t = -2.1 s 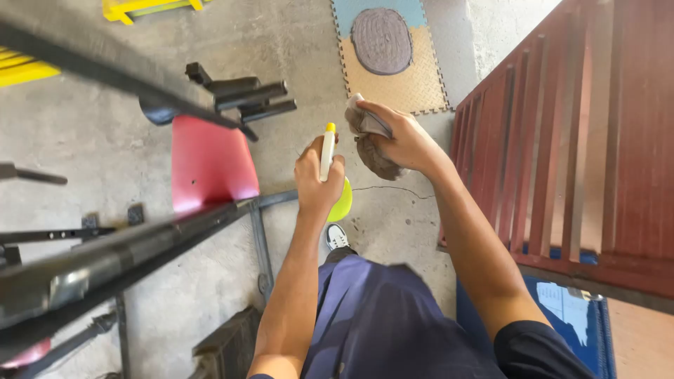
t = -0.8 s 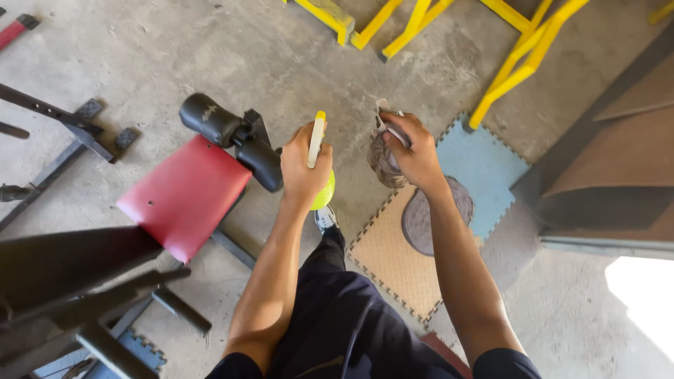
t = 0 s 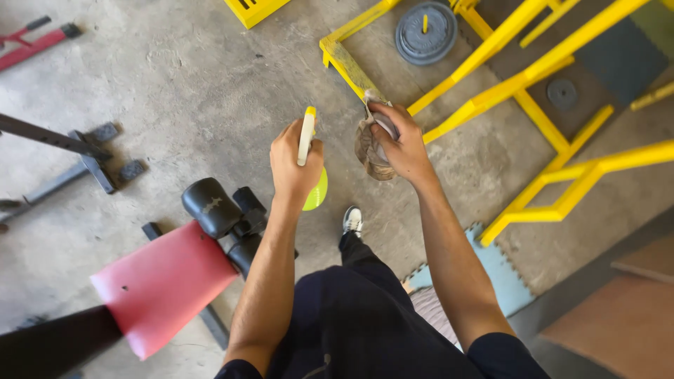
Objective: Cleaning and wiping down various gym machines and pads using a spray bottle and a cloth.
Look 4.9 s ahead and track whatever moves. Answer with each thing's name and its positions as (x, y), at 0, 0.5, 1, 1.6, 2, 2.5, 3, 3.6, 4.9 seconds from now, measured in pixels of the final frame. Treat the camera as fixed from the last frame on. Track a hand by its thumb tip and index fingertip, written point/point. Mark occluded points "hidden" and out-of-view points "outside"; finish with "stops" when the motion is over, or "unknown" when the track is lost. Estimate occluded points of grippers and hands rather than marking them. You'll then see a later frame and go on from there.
yellow-green spray bottle: (310, 162) (270, 63) outside outside outside outside outside outside outside
gray-brown cleaning cloth: (374, 141) (316, 28) outside outside outside outside outside outside outside
left hand: (311, 142)/(312, 122) (264, 46)/(255, 28) outside outside outside outside outside outside outside
right hand: (374, 129)/(373, 106) (310, 15)/outside outside outside outside outside outside outside outside

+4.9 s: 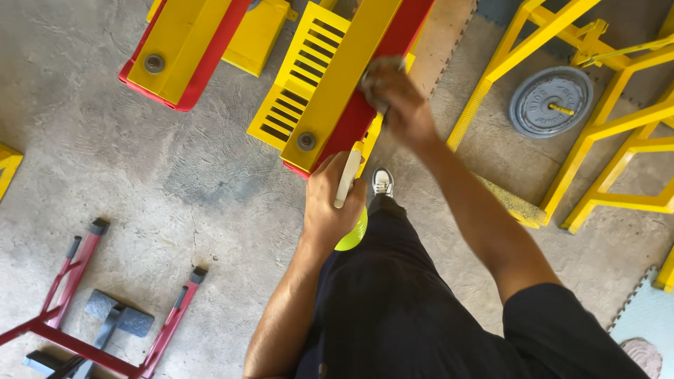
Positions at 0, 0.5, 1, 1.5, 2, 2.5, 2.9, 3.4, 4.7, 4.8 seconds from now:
yellow-green spray bottle: (349, 200) (389, 154) (422, 140) (383, 205) (378, 241) (378, 228) (419, 152) (462, 77) (430, 109) (414, 129)
gray-brown cleaning cloth: (379, 84) (411, 30) outside (366, 108) (408, 50) (367, 142) (424, 34) outside outside (367, 9)
left hand: (357, 179)/(360, 158) (389, 133)/(387, 120) (418, 119)/(413, 97) (376, 184)/(364, 168) (374, 222)/(365, 207) (372, 210)/(363, 190) (414, 133)/(407, 121) (461, 58)/(444, 36) (420, 93)/(401, 77) (406, 114)/(389, 101)
right hand: (379, 93)/(370, 94) (415, 51)/(400, 27) outside (372, 134)/(355, 120) (412, 44)/(420, 28) (383, 114)/(357, 115) (444, 5)/(415, 7) outside outside (379, 15)/(357, 7)

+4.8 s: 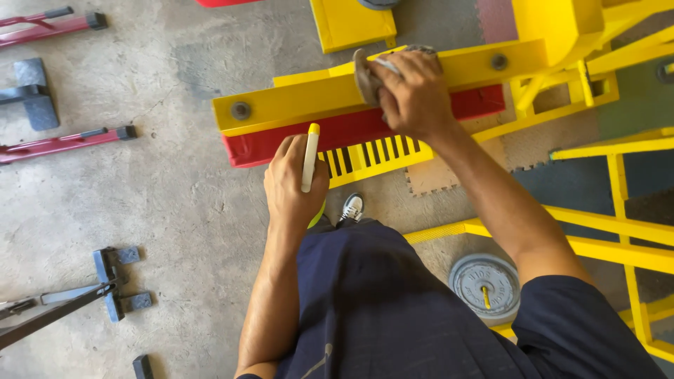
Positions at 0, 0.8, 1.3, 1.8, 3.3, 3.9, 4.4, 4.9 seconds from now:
yellow-green spray bottle: (312, 177) (241, 183) (212, 181) (213, 181) (529, 89) (507, 74) (507, 74) (524, 76)
gray-brown cleaning cloth: (381, 74) (401, 80) (251, 91) (272, 95) outside (574, 18) (565, 41) (575, 22)
left hand: (317, 162)/(314, 141) (245, 169)/(244, 141) (216, 164)/(211, 144) (222, 161)/(215, 138) (540, 86)/(551, 42) (525, 55)/(522, 18) (524, 52)/(523, 32) (545, 60)/(537, 46)
right hand: (384, 85)/(377, 65) (407, 96)/(401, 82) (262, 111)/(250, 89) (277, 104)/(276, 91) (560, 25)/outside outside (539, 95)/(537, 55) (538, 62)/(585, 29)

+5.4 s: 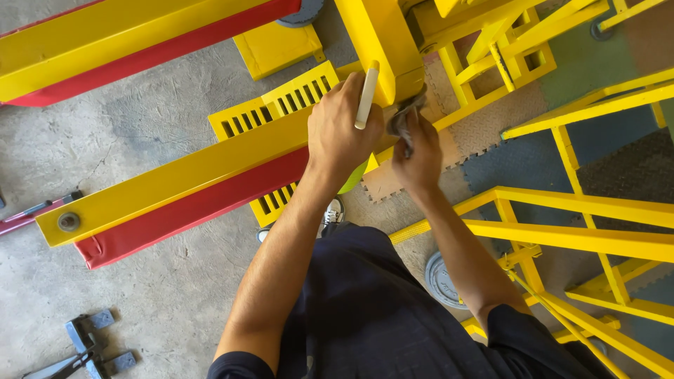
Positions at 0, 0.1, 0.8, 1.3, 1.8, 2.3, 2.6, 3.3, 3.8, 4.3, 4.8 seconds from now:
yellow-green spray bottle: (360, 126) (356, 129) (208, 156) (129, 169) (77, 199) (91, 203) (105, 215) (127, 223) (126, 223) (134, 222) (133, 219)
gray-brown cleaning cloth: (405, 116) (409, 115) (290, 10) outside (53, 58) outside (213, 18) (89, 85) (275, 10) (69, 87) (300, 1)
left hand: (372, 107)/(365, 92) (369, 107)/(363, 86) (191, 113)/(199, 102) (103, 139)/(105, 98) (59, 169)/(63, 129) (72, 174)/(81, 136) (87, 179)/(92, 151) (104, 187)/(115, 179) (103, 192)/(117, 177) (110, 183)/(123, 172) (104, 183)/(117, 170)
right hand: (402, 140)/(411, 106) (406, 135)/(413, 107) (307, 25)/outside (220, 2)/outside (85, 77)/(22, 48) outside (245, 34)/(228, 41) (114, 87)/(98, 88) (278, 20)/(261, 18) (95, 99)/(72, 91) (316, 26)/(300, 25)

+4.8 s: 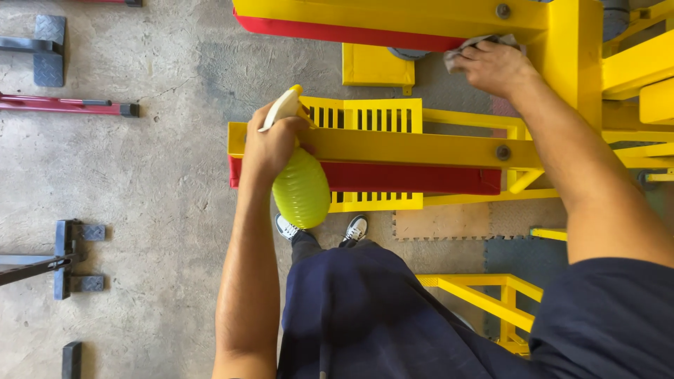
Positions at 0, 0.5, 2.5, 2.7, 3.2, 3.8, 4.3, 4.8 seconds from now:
yellow-green spray bottle: (296, 162) (301, 165) outside outside outside outside outside outside
gray-brown cleaning cloth: (476, 48) (379, 39) outside outside outside outside outside outside
left hand: (296, 122)/(305, 115) (304, 121)/(305, 110) outside outside outside outside outside outside
right hand: (477, 74)/(463, 66) (398, 58)/(383, 57) outside outside outside outside outside outside

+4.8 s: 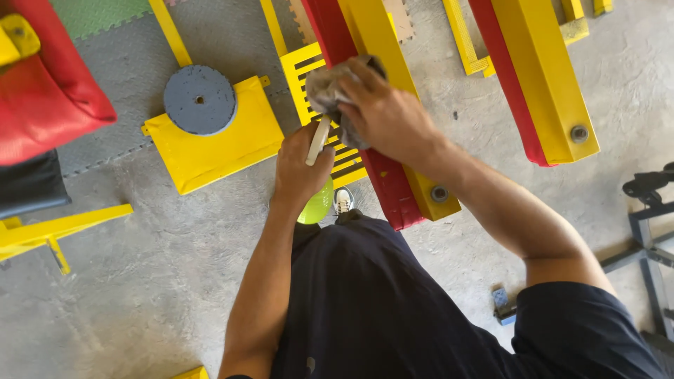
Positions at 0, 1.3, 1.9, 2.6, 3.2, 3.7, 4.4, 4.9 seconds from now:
yellow-green spray bottle: (316, 172) (257, 133) (248, 145) (295, 197) (206, 251) (54, 250) outside outside
gray-brown cleaning cloth: (341, 93) (360, 116) (338, 54) (387, 189) (315, 220) (157, 160) (147, 125) outside
left hand: (329, 149)/(327, 128) (278, 118)/(293, 104) (266, 130)/(282, 116) (314, 183)/(323, 158) (216, 224)/(220, 211) (50, 229)/(49, 201) outside outside
right hand: (344, 109)/(341, 82) (347, 143)/(338, 110) (323, 69)/(320, 52) (369, 215)/(372, 191) (319, 236)/(298, 234) (180, 171)/(130, 150) (161, 145)/(139, 143) outside

